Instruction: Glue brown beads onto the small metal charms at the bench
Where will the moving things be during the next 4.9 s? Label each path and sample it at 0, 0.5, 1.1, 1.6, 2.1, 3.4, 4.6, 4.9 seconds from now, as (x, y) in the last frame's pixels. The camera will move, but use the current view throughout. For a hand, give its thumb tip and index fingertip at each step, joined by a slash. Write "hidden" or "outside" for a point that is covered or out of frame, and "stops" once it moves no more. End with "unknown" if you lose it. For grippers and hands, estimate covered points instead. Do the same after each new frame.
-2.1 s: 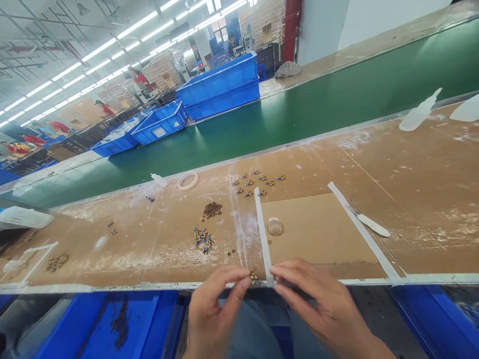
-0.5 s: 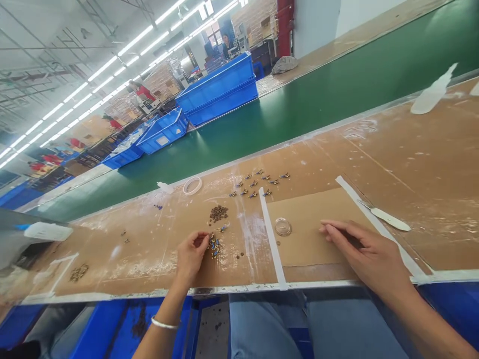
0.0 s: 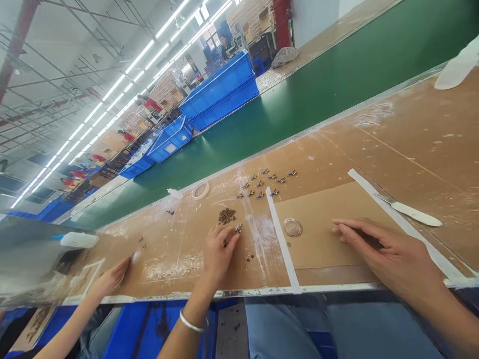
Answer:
small metal charm: (238, 229) (240, 224) (268, 217) (273, 218) (282, 215) (293, 219) (247, 258) (247, 259)
left hand: (233, 234)/(234, 230) (241, 226)/(245, 224) (272, 217)/(267, 214) (275, 218)/(267, 215) (282, 217)/(278, 213) (290, 218)/(293, 222) (246, 260)/(245, 261) (245, 260)/(245, 261)
right hand: (342, 227)/(333, 224) (345, 225)/(332, 223) (352, 222)/(336, 220) (350, 222)/(336, 220) (348, 221)/(335, 220) (351, 222)/(337, 220) (348, 228)/(338, 224) (346, 227)/(337, 223)

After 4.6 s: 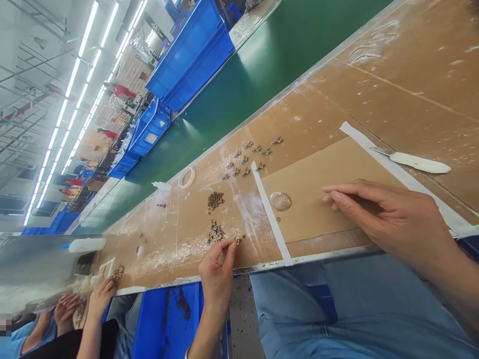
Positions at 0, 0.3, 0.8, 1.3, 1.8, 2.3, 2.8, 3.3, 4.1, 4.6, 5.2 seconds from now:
small metal charm: (237, 240) (237, 241) (239, 240) (241, 236) (231, 192) (237, 182) stops
small metal charm: hidden hidden hidden hidden hidden hidden (212, 224) (226, 218) (278, 191) (277, 195) (239, 236)
brown bead: (239, 240) (239, 240) (239, 240) (241, 238) (232, 193) hidden hidden hidden hidden hidden hidden
left hand: (234, 243)/(235, 244) (234, 243)/(236, 244) (235, 242)/(237, 243) (237, 240)/(241, 243) (230, 197)/(229, 195) (212, 212)/(215, 210) (209, 227)/(213, 223) (227, 218)/(222, 216) (273, 192)/(277, 194) (270, 195)/(272, 199) (238, 238)/(237, 238)
right hand: (336, 195)/(325, 192) (334, 194)/(324, 190) (334, 193)/(325, 190) (336, 194)/(325, 190) (333, 195)/(322, 191) (331, 198)/(322, 194) (329, 200)/(322, 194) (333, 195)/(320, 193) (342, 188)/(325, 188) (345, 188)/(326, 188) (338, 192)/(324, 191)

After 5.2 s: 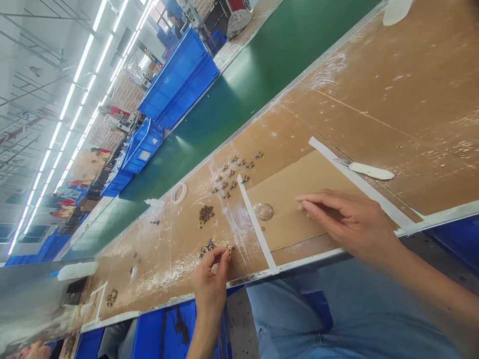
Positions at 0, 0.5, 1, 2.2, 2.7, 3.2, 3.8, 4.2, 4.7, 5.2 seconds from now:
small metal charm: (230, 249) (231, 247) (232, 247) (260, 293) (269, 302) (260, 296) (244, 159) hidden hidden hidden
brown bead: (234, 248) (234, 248) (234, 248) (264, 288) (279, 295) (273, 287) hidden hidden hidden hidden
left hand: (228, 251)/(228, 252) (230, 250)/(231, 252) (230, 249)/(232, 252) (254, 301)/(255, 298) (263, 313)/(273, 316) (248, 318)/(262, 314) (244, 159)/(245, 161) (211, 187)/(214, 188) (193, 246)/(198, 243) (201, 235)/(207, 237)
right hand: (307, 203)/(297, 202) (308, 203)/(298, 201) (308, 203)/(298, 202) (281, 290)/(268, 290) (284, 303)/(271, 303) (294, 279)/(274, 272) (310, 204)/(301, 199) (313, 208)/(306, 200) unknown

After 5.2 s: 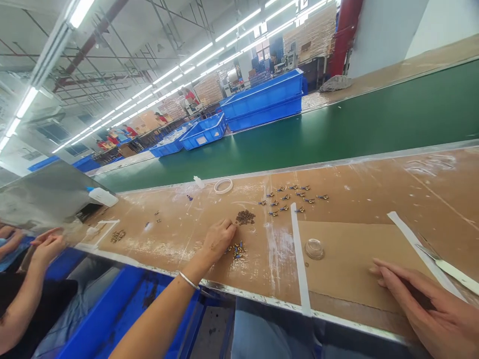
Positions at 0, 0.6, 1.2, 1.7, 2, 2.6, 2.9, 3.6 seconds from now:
brown bead: (237, 224) (268, 268) stops
brown bead: hidden hidden (237, 222) (259, 261) (260, 264) stops
left hand: (236, 229)/(238, 234) (249, 254)/(259, 252) (236, 222)/(238, 224) (253, 256)/(255, 264) (258, 263)/(259, 272) (253, 276)/(260, 274) (255, 276)/(262, 274) (263, 276)/(268, 269)

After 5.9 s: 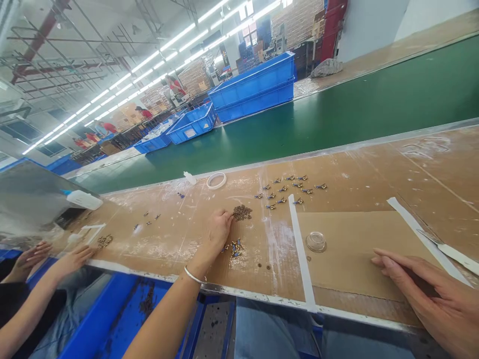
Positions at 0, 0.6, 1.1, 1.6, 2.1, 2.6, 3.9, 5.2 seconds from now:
small metal charm: hidden hidden hidden hidden hidden (229, 247) (311, 237) (285, 241)
brown bead: (233, 215) (248, 250) (254, 264) stops
left hand: (231, 215)/(235, 218) (242, 243)/(245, 245) (243, 279)/(253, 271) (247, 276)/(254, 268) (247, 273)/(254, 263) (224, 251)/(227, 245) (305, 240)/(308, 240) (281, 242)/(280, 242)

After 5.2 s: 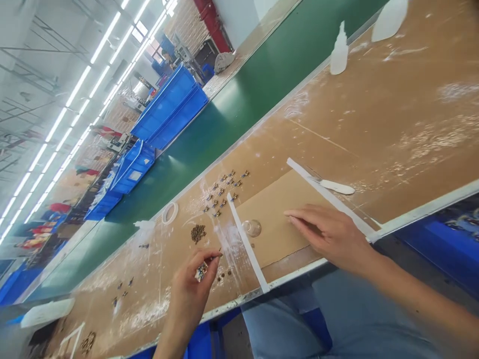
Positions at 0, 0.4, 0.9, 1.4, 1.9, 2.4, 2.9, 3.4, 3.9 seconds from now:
small metal charm: (221, 254) (216, 282) (216, 283) (217, 282) (218, 281) (194, 215) (197, 212) stops
left hand: (217, 258)/(220, 256) (211, 289)/(215, 287) (212, 286)/(217, 286) (213, 284)/(219, 284) (214, 285)/(222, 285) (196, 213)/(195, 216) (192, 258)/(194, 257) (197, 290)/(203, 281) (197, 296)/(204, 292)
right hand: (295, 218)/(285, 217) (291, 223)/(283, 220) (292, 222)/(286, 219) (291, 224)/(286, 220) (291, 223)/(283, 220) (290, 225)/(283, 220) stops

